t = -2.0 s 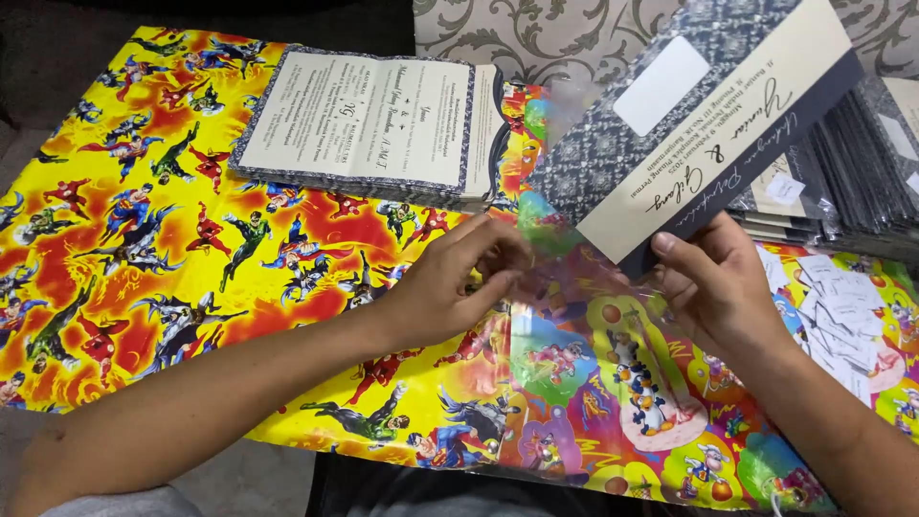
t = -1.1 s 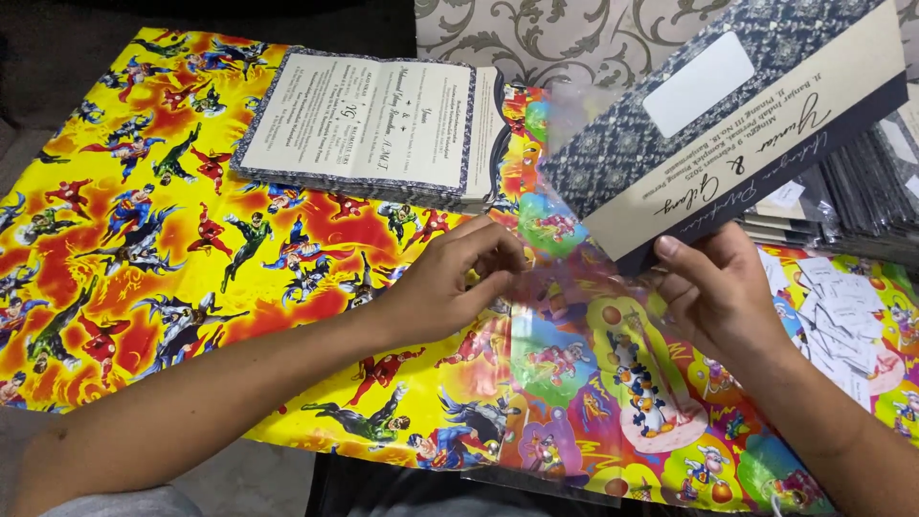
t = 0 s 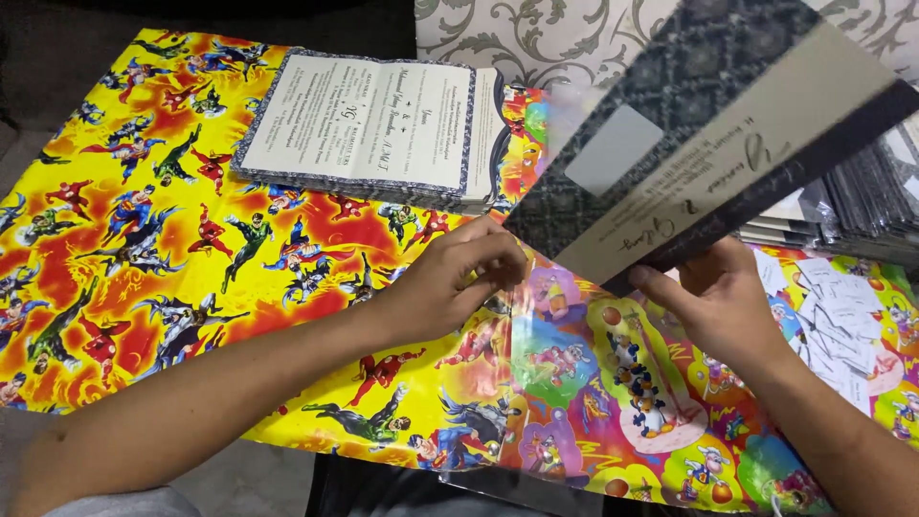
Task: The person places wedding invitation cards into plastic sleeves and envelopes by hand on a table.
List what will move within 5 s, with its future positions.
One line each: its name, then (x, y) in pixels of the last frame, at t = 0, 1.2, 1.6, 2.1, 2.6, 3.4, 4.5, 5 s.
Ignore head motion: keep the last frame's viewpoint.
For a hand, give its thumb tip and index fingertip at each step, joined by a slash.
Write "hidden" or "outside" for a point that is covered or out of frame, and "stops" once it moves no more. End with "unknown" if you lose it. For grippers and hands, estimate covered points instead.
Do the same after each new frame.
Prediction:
navy and cream invitation card: (696, 148) (689, 194) (696, 198) (674, 204) (666, 219) (661, 216) (630, 239) (626, 243)
clear plastic sleeve: (510, 366) (479, 381) (479, 382) (479, 382) (478, 387) (507, 369) (507, 382) (551, 368)
left hand: (500, 278)/(522, 278) (504, 261)/(511, 256) (513, 269)/(525, 244) (521, 274)/(524, 239) (522, 279)/(526, 258) (509, 274)/(522, 276) (526, 270)/(519, 259) (524, 281)/(533, 255)
right hand: (636, 272)/(631, 241) (647, 298)/(642, 293) (647, 302)/(646, 275) (635, 314)/(627, 274) (630, 327)/(610, 308) (650, 317)/(627, 276) (639, 312)/(622, 294) (670, 267)/(657, 252)

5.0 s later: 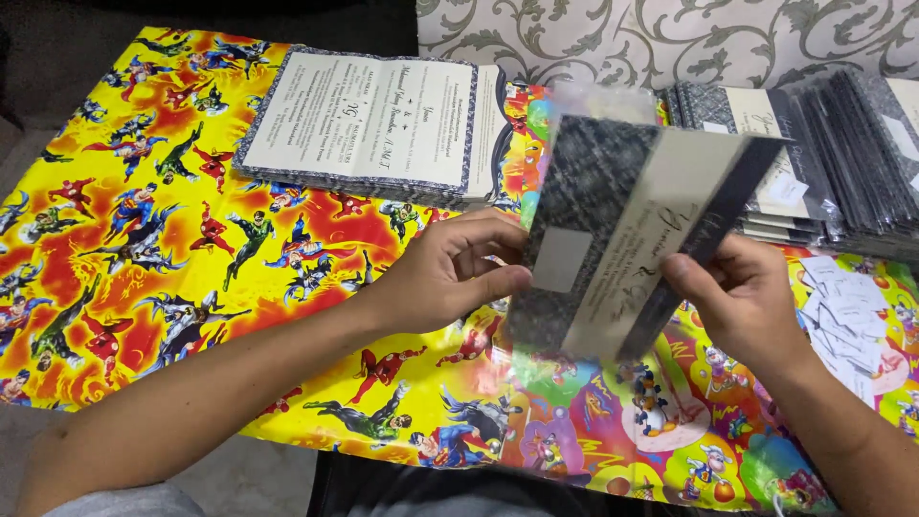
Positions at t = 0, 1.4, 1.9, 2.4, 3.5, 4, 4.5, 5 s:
navy and cream invitation card: (629, 241) (577, 329) (565, 344) (577, 329) (547, 391) (596, 410) (597, 408) (557, 397)
clear plastic sleeve: (553, 366) (567, 368) (552, 368) (574, 343) (547, 391) (596, 403) (596, 403) (557, 394)
left hand: (525, 279)/(535, 253) (525, 276)/(513, 300) (526, 258)/(506, 288) (532, 290)/(504, 278) (529, 301)/(529, 270) (530, 323)/(518, 305) (522, 320)/(520, 307) (520, 276)/(518, 265)
right hand: (673, 265)/(660, 250) (624, 280)/(620, 305) (635, 280)/(656, 322) (629, 258)/(625, 213) (619, 276)/(604, 257) (621, 269)/(615, 256) (622, 273)/(613, 260) (627, 264)/(607, 258)

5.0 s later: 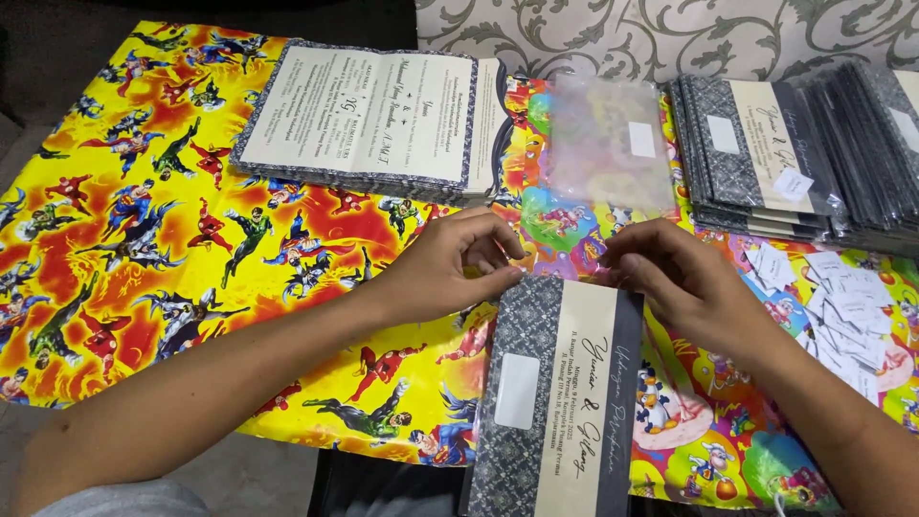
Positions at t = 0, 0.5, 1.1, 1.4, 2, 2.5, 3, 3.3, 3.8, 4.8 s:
navy and cream invitation card: (557, 395) (556, 395) (552, 391) (553, 393) (546, 404) (545, 371) (541, 369) (541, 369) (539, 369) (542, 402)
clear plastic sleeve: (557, 392) (556, 392) (552, 389) (553, 390) (546, 399) (545, 367) (541, 365) (541, 365) (539, 365) (542, 398)
small white paper slip: (771, 264) (771, 264) (771, 264) (771, 264) hidden hidden (767, 259) (772, 256) (767, 267) (592, 278)
left hand: (520, 273)/(518, 262) (516, 275)/(517, 258) (517, 276)/(522, 267) (540, 340)/(544, 303) (524, 377)/(542, 324) (521, 340)/(536, 284) (514, 339)/(534, 281) (515, 340)/(532, 282) (514, 338)/(531, 277) (528, 370)/(565, 323)
right hand: (629, 261)/(608, 254) (625, 275)/(620, 249) (612, 285)/(605, 257) (611, 285)/(604, 258) (669, 254)/(655, 220) (769, 288)/(744, 243) (761, 277)/(762, 253) (763, 284)/(767, 242) (774, 250)/(769, 226) (618, 277)/(611, 263)

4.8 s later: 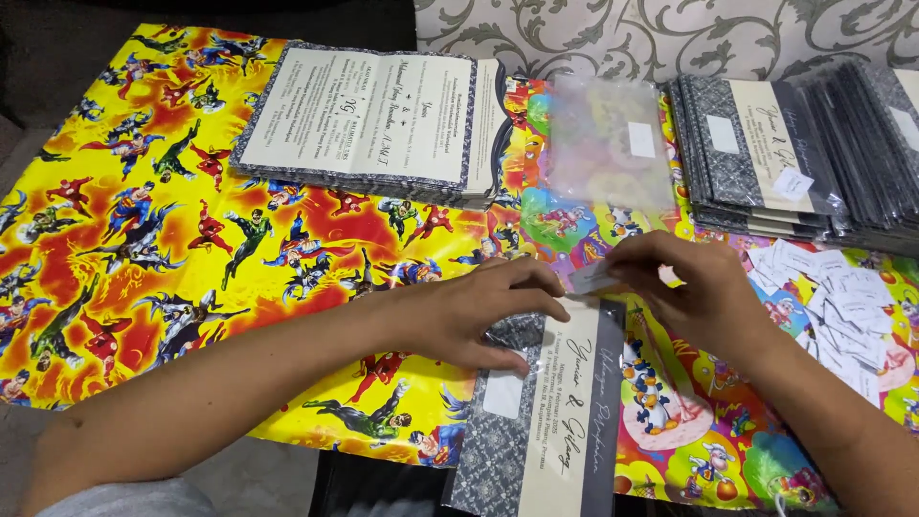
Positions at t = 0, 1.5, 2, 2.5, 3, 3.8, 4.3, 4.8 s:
navy and cream invitation card: (541, 402) (542, 401) (548, 390) (534, 389) (534, 390) (534, 389) (535, 382) (660, 246)
clear plastic sleeve: (541, 398) (542, 397) (548, 387) (534, 389) (534, 390) (534, 389) (535, 382) (660, 246)
small white paper slip: (592, 279) (572, 327) (570, 314) (567, 317) (566, 319) (568, 315) (577, 311) (668, 235)
left hand: (528, 371)/(565, 323) (527, 368)/(554, 322) (528, 300)/(539, 236) (527, 301)/(524, 285) (528, 306)/(523, 288) (531, 300)/(507, 261) (534, 289)/(519, 257) (535, 286)/(534, 282)
right hand: (618, 277)/(610, 263) (613, 283)/(591, 261) (619, 284)/(596, 260) (606, 312)/(587, 304) (587, 323)/(549, 297) (640, 291)/(638, 293) (614, 300)/(619, 299) (805, 219)/(864, 183)

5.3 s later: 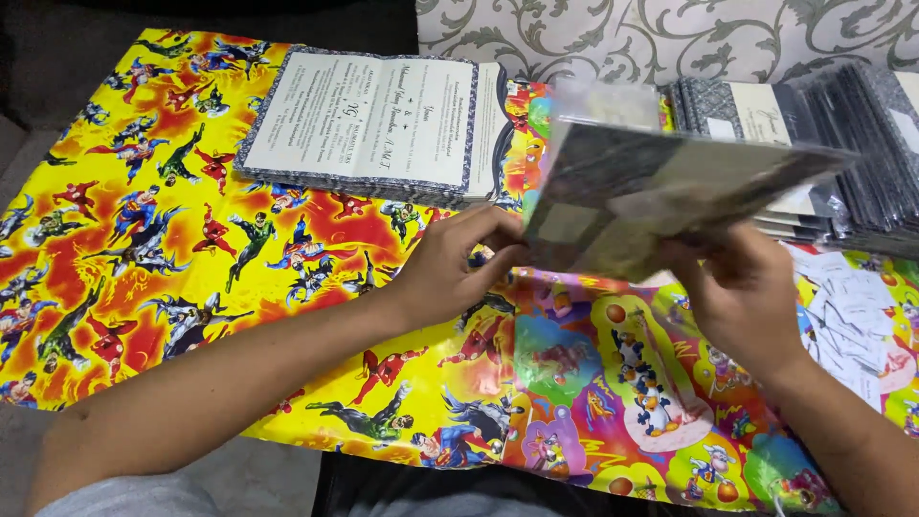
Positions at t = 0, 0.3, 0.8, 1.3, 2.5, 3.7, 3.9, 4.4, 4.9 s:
navy and cream invitation card: (668, 198) (639, 186) (650, 178) (620, 215) (590, 201) (601, 216) (586, 220) (772, 130) (770, 142)
clear plastic sleeve: (668, 198) (639, 186) (650, 178) (623, 210) (596, 201) (596, 216) (586, 220) (772, 130) (770, 142)
small white paper slip: (609, 257) (581, 266) (579, 266) (547, 304) (494, 184) (690, 169) (685, 208) (849, 160) (823, 183)
left hand: (524, 251)/(521, 246) (526, 255)/(521, 236) (522, 254)/(523, 239) (511, 233)/(529, 213) (492, 210)/(492, 194) (491, 220)/(484, 175) (473, 186)/(455, 150) (485, 210)/(487, 191) (459, 203)/(465, 181)
right hand: (665, 249)/(664, 231) (640, 265)/(630, 241) (637, 261)/(633, 250) (659, 236)/(684, 225) (656, 244)/(665, 237) (689, 228)/(722, 155) (655, 262)/(639, 224) (760, 182)/(788, 153) (724, 203)/(765, 212)

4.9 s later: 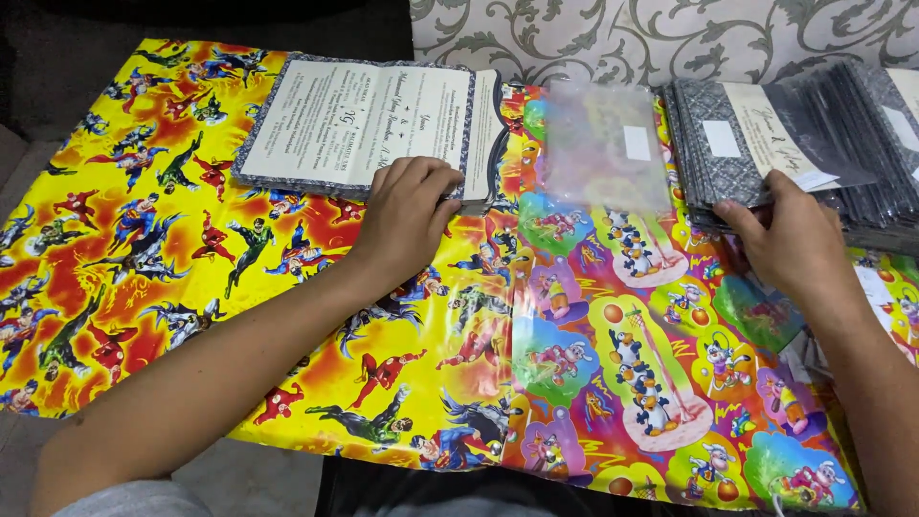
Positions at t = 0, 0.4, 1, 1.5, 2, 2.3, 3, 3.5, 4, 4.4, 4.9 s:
small white paper slip: (814, 180) (796, 194) stops
navy and cream invitation card: (369, 126) (377, 125) (553, 192) (568, 199) (560, 213) (559, 214) (562, 212) (583, 216) (568, 213) (596, 222) (591, 259)
left hand: (455, 205)/(460, 183) (462, 194)/(466, 187) (455, 220)/(461, 200) (489, 221)/(487, 208) (518, 287)/(529, 277) (505, 260)/(521, 255) (464, 185)/(447, 144) (472, 199)/(454, 150) (470, 195)/(446, 151) (488, 217)/(477, 180) (502, 248)/(509, 236)
right hand: (718, 201)/(759, 209) (700, 214)/(763, 164) (661, 242)/(734, 183) (686, 226)/(691, 215) (595, 295)/(594, 272) (619, 261)/(631, 252) (639, 257)/(635, 237) (642, 262)/(631, 243) (642, 268)/(660, 189) (663, 252)/(683, 189) (677, 217)/(707, 183)

